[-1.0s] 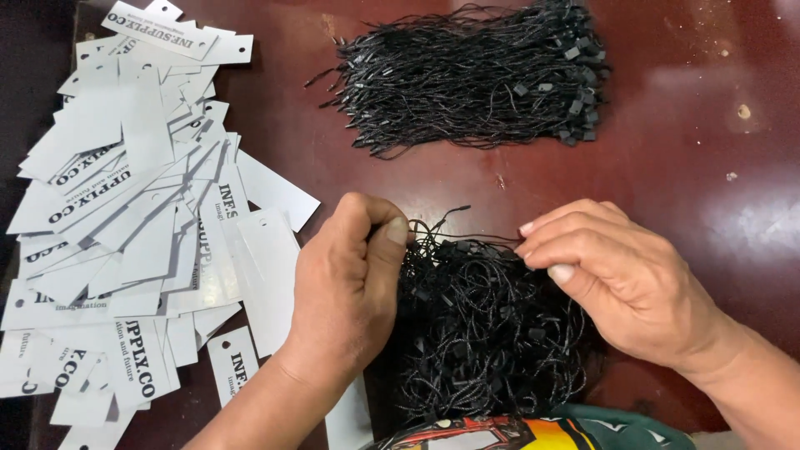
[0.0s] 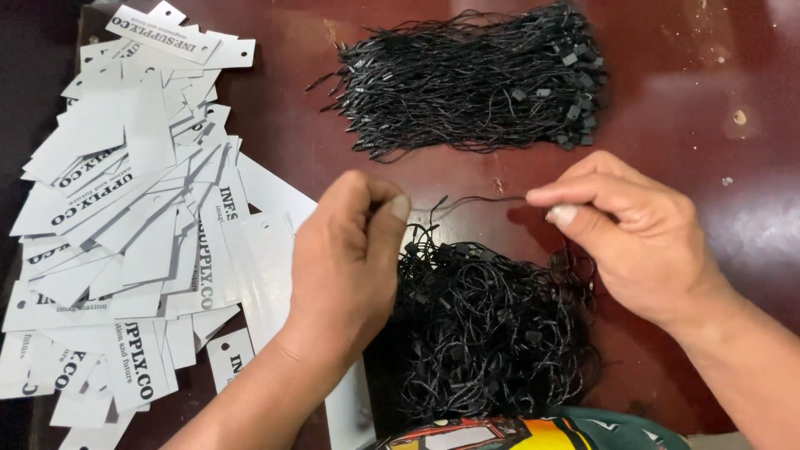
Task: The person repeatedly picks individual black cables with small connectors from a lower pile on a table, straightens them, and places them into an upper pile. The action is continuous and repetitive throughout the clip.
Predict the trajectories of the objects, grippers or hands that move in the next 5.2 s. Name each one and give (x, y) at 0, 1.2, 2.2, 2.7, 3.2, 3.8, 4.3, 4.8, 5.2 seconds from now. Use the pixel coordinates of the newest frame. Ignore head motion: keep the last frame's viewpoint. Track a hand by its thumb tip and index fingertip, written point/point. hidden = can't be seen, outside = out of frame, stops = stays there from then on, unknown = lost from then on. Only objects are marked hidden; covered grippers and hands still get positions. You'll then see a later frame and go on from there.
black cable with small connector: (468, 199) (478, 184) (468, 158) (468, 146) hidden hidden hidden hidden hidden
black cable with small connector: hidden hidden hidden hidden hidden (544, 262) (576, 236) (559, 258) (487, 216)
left hand: (393, 203)/(395, 214) (349, 161)/(339, 173) (351, 127)/(343, 138) (368, 131)/(356, 138) (347, 126)/(347, 131) (483, 189)/(451, 106) (472, 244)/(468, 260) (541, 259)/(536, 253) (351, 149)/(346, 147)
right hand: (553, 213)/(534, 198) (607, 180)/(610, 175) (584, 176)/(576, 173) (575, 139)/(583, 138) (562, 249)/(551, 241) (597, 246)/(577, 238) (702, 211)/(693, 195) (573, 271)/(539, 241) (638, 265)/(615, 276)

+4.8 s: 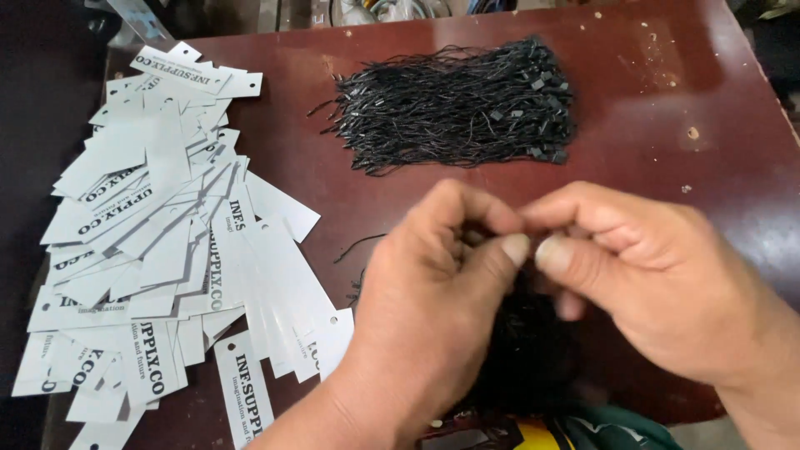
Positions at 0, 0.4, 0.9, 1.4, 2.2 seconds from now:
black cable with small connector: (528, 247) (466, 215) (447, 165) (452, 158) hidden
left hand: (510, 247)/(505, 241) (344, 155)/(340, 154) (344, 159)/(351, 151) (347, 156)/(349, 150) (399, 218)/(412, 199)
right hand: (541, 259)/(513, 236) (605, 258)/(587, 270) (559, 166)/(549, 161) (555, 152)/(562, 147) (581, 287)/(570, 272)

